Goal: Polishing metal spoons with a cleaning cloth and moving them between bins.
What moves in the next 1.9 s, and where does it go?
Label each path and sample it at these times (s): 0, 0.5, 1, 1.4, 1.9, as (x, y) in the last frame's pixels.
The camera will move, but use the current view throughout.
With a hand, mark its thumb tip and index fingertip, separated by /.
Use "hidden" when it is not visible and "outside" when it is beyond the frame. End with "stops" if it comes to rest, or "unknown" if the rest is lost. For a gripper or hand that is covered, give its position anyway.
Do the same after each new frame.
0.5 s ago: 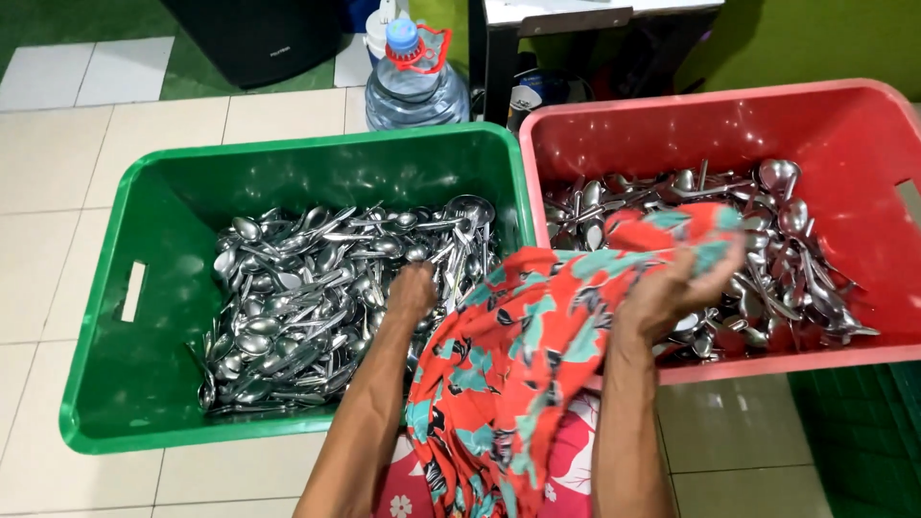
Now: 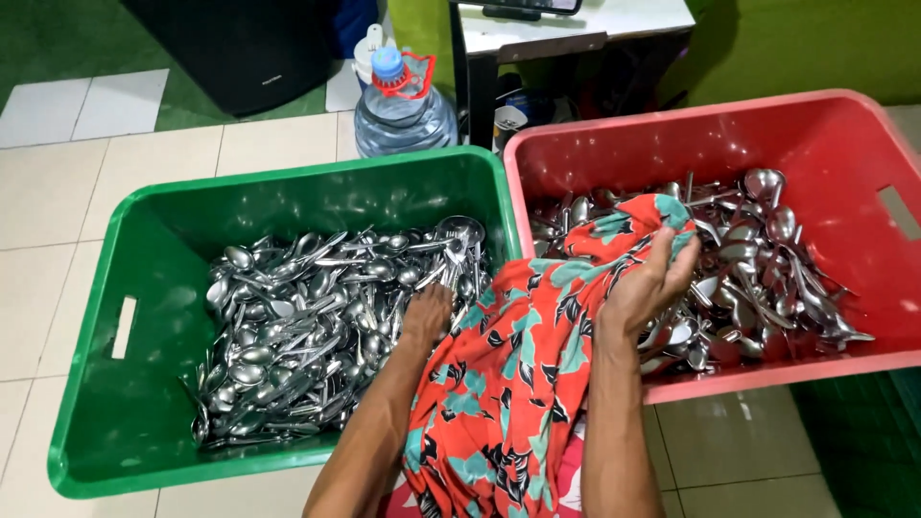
red floral cloth: (521, 360) (525, 365) (516, 370) (509, 373) (501, 390)
large metal ladle: (458, 239) (458, 239) (458, 239) (454, 251) (431, 270)
left hand: (438, 309)/(442, 296) (418, 315)/(417, 311) (444, 328)/(436, 324) (421, 314)/(423, 327) (390, 326)/(386, 334)
right hand: (666, 236)/(694, 229) (658, 234)/(664, 220) (636, 230)/(629, 221) (629, 225)/(618, 221) (598, 236)/(588, 234)

